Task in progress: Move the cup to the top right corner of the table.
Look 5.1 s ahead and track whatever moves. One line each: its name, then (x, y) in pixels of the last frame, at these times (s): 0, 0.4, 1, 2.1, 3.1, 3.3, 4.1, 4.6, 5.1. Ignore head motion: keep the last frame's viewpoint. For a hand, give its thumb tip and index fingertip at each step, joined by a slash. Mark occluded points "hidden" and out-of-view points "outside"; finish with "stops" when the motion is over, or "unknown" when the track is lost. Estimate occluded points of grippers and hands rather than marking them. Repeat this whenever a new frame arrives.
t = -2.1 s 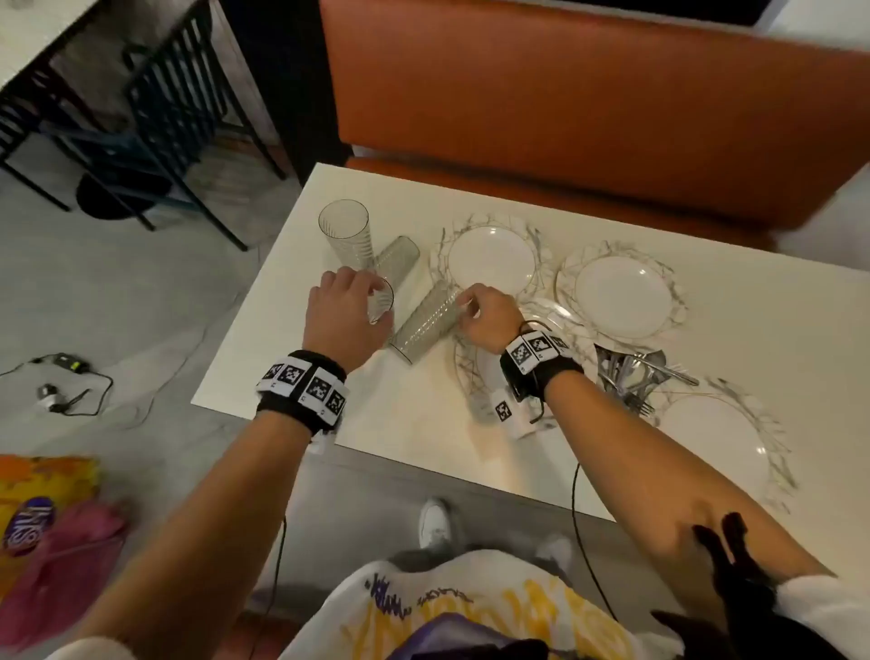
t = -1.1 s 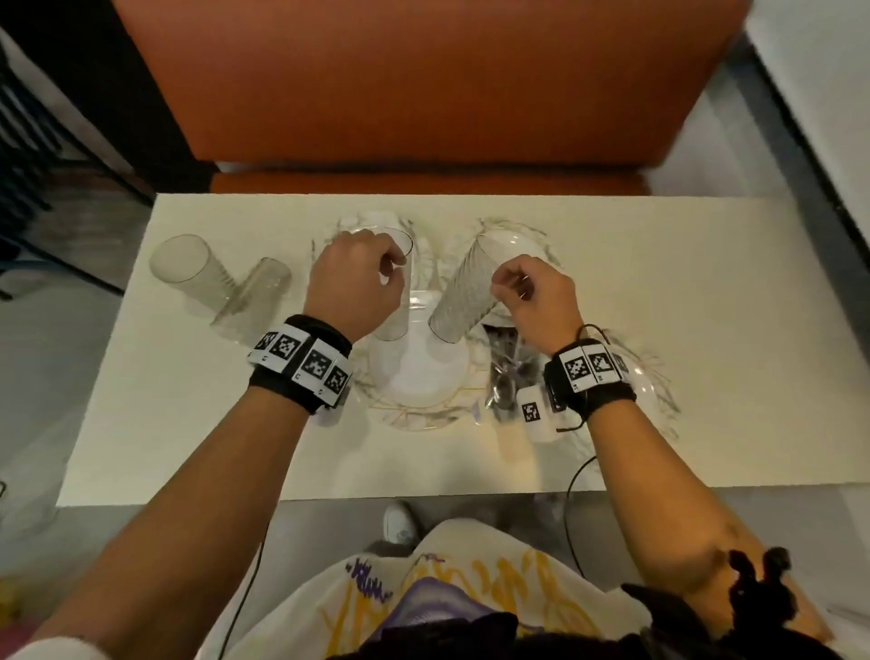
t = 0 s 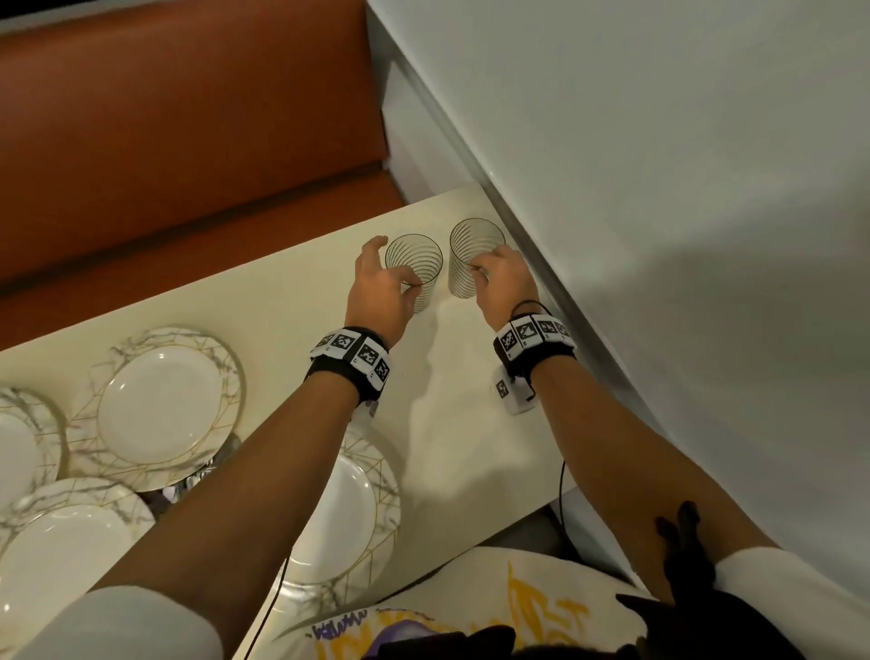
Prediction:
ribbed clear glass: (415, 267) (431, 242) stops
ribbed clear glass: (474, 250) (474, 225) stops
ribbed clear glass: hidden hidden hidden outside outside outside (397, 322) (447, 289) (447, 289)
ribbed clear glass: hidden hidden hidden outside outside outside (473, 322) (499, 286) (502, 280)
left hand: (414, 294)/(413, 288) (431, 265)/(421, 237) (327, 301)/(328, 290) outside outside outside (413, 350)/(367, 294) (465, 316)/(425, 268) (473, 329)/(416, 272)
right hand: (476, 272)/(471, 268) (477, 244)/(475, 243) (408, 261)/(391, 254) outside outside outside (452, 346)/(497, 301) (483, 302)/(527, 263) (495, 316)/(553, 262)

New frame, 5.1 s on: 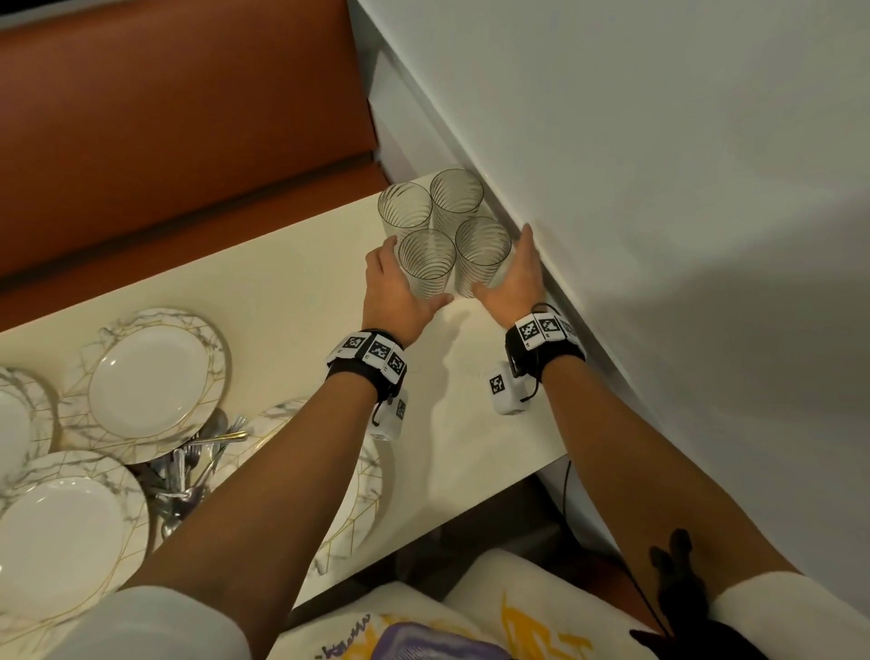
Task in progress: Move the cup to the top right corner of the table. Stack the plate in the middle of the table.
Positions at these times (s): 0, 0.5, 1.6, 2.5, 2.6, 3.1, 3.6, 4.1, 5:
ribbed clear glass: (426, 261) (444, 270) stops
marble-patterned plate: (340, 493) (340, 493) (273, 431) (18, 412) (20, 411) (20, 381) (57, 393) (38, 411) outside
marble-patterned plate: (147, 381) (147, 381) (147, 381) (182, 369) (182, 368) (215, 308) (147, 325) (25, 400) outside
left hand: (450, 297)/(393, 243) (267, 393)/(275, 384) (132, 442)/(152, 438) outside outside outside outside outside outside
right hand: (473, 286)/(529, 231) (383, 397)/(384, 377) (307, 368)/(311, 348) (210, 357)/(246, 328) (215, 358)/(231, 351) (262, 261)/(266, 253) (204, 277)/(198, 269) (83, 350)/(90, 332) (36, 403)/(63, 393)

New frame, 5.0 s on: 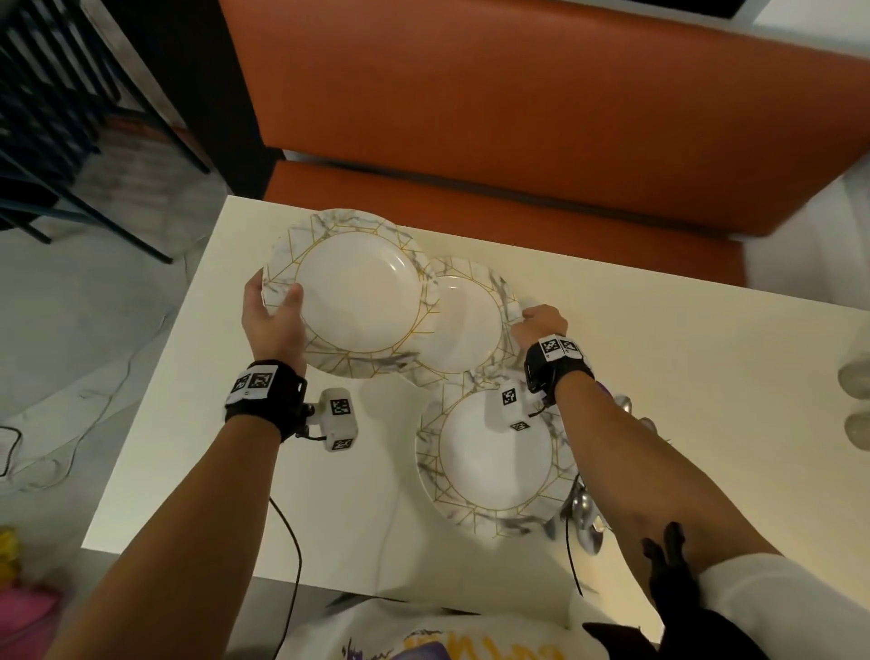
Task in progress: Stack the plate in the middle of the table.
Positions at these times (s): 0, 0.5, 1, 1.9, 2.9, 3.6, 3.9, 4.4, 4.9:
marble-patterned plate: (356, 295) (362, 278) hidden hidden hidden hidden hidden hidden hidden
marble-patterned plate: (356, 291) (361, 276) (395, 297) hidden hidden hidden hidden hidden hidden
marble-patterned plate: (459, 323) (496, 283) (526, 290) (477, 343) (385, 336) (432, 361) hidden hidden hidden
marble-patterned plate: (495, 450) (495, 450) (495, 450) (495, 450) (506, 432) (538, 378) (502, 366) (588, 371) (694, 353)
left hand: (299, 289)/(277, 268) (306, 273)/(286, 252) (348, 286)/(332, 261) (424, 350)/(394, 318) (339, 338)/(298, 311) (406, 348)/(386, 320) (416, 344)/(411, 316) (532, 347)/(501, 309) (640, 333)/(600, 306)
right hand: (518, 323)/(524, 322) (569, 278)/(567, 266) (616, 265)/(606, 247) (566, 340)/(561, 317) (552, 379)/(553, 370) (617, 350)/(611, 343) (592, 365)/(590, 346) (642, 377)/(653, 355) (740, 365)/(760, 348)

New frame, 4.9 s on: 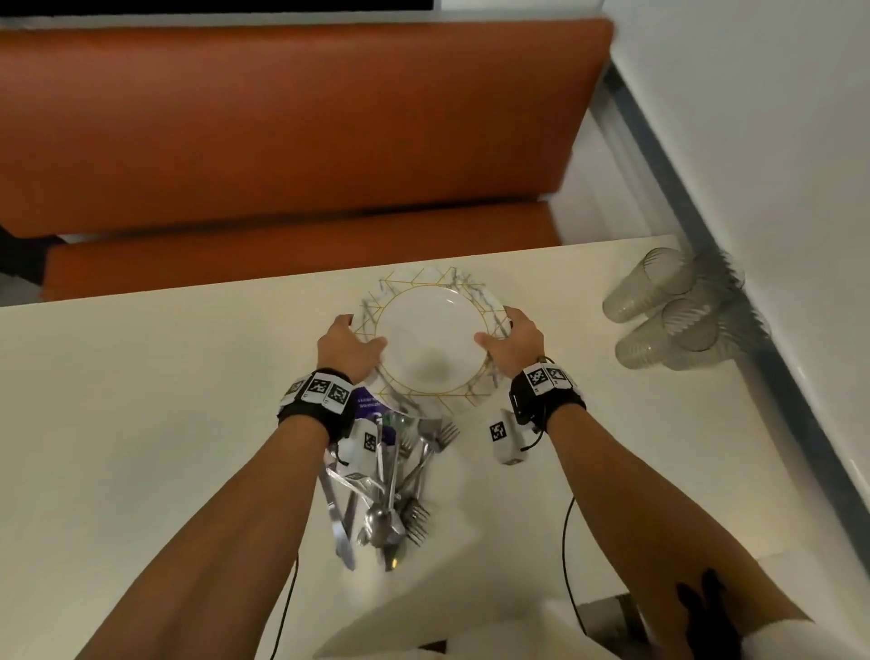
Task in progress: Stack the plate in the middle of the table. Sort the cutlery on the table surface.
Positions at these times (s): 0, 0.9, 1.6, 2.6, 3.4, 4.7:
marble-patterned plate: (431, 339) (544, 402) (618, 441) (644, 451) stops
metal spoon: hidden hidden (423, 433) (423, 433) (427, 423) (314, 370)
left hand: (381, 334)/(347, 318) (488, 394)/(471, 381) (553, 436)/(538, 405) (394, 418)/(402, 413) (334, 420)/(345, 415) (302, 401)/(325, 400)
right hand: (479, 336)/(501, 311) (591, 411)/(621, 389) (558, 473)/(607, 430) (464, 440)/(462, 425) (423, 402)/(429, 424) (380, 385)/(385, 376)

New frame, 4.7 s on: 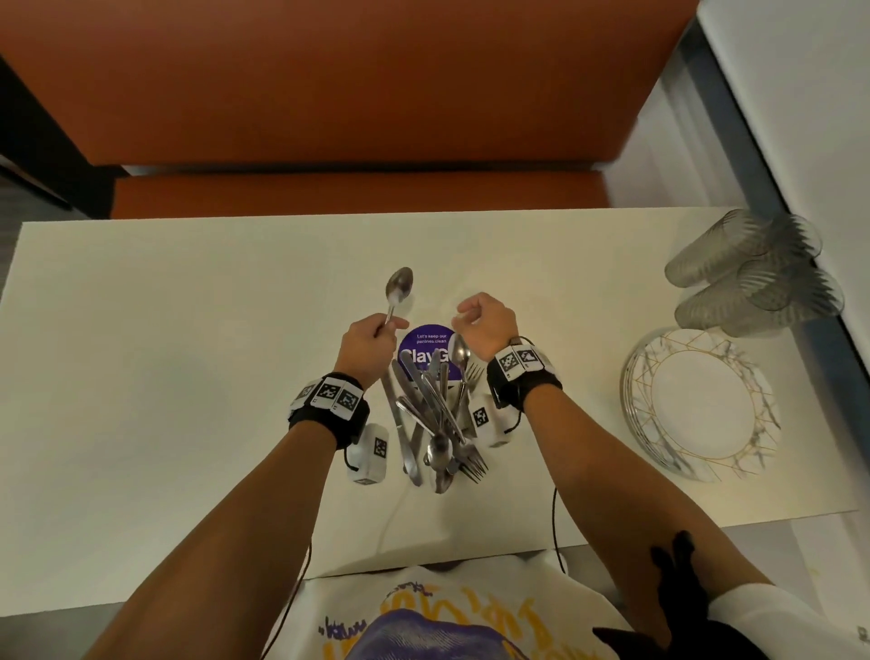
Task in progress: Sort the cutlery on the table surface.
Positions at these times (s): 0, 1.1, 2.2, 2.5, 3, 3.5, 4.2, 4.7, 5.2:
metal spoon: (394, 299) (427, 302) (409, 358) (404, 367) (398, 359) (390, 356) (325, 315) (359, 312) (405, 342)
metal spoon: (459, 359) (425, 331) hidden hidden hidden hidden hidden hidden hidden
metal spoon: (439, 441) (439, 441) (444, 439) (445, 399) (442, 391) (430, 386) (385, 351) (405, 382) (432, 331)
left hand: (386, 325)/(406, 328) (417, 336)/(432, 332) (390, 381)/(405, 396) (386, 388)/(401, 403) (378, 382)/(394, 396) (390, 380)/(389, 391) (361, 350)/(342, 345) (381, 353)/(366, 346) (411, 346)/(404, 376)
right hand: (457, 319)/(460, 311) (447, 293)/(449, 285) (449, 426)/(435, 422) (428, 437)/(437, 423) (440, 434)/(444, 415) (429, 396)/(434, 377) (428, 360)/(429, 354) (398, 371)/(398, 369) (425, 346)/(432, 345)

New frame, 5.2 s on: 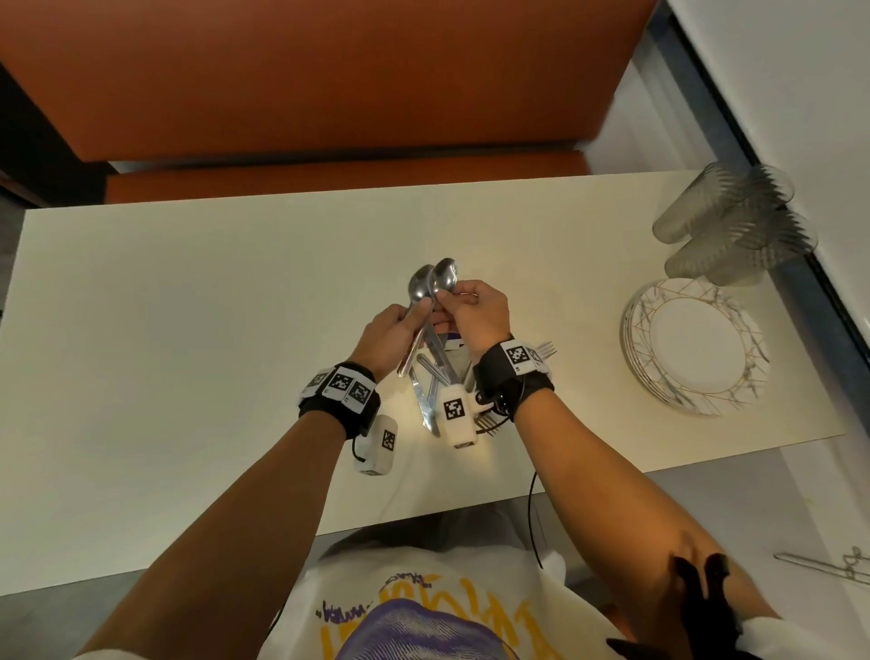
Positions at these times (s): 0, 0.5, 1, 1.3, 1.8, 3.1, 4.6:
metal spoon: (419, 295) (440, 307) (446, 312) (432, 331) (424, 351) (372, 320) (434, 278)
metal spoon: (457, 425) (457, 425) (457, 425) (457, 425) (456, 416) (413, 343) (447, 265)
left hand: (427, 295)/(420, 327) (427, 328)/(434, 345) (430, 329)/(439, 346) (413, 347)/(426, 363) (412, 367)/(417, 384) (363, 346)/(381, 354) (420, 299)/(423, 309)
right hand: (439, 296)/(445, 296) (434, 311)/(454, 303) (463, 301)/(464, 296) (465, 370)/(453, 368) (453, 436)/(443, 417) (417, 328)/(413, 325) (460, 262)/(449, 255)

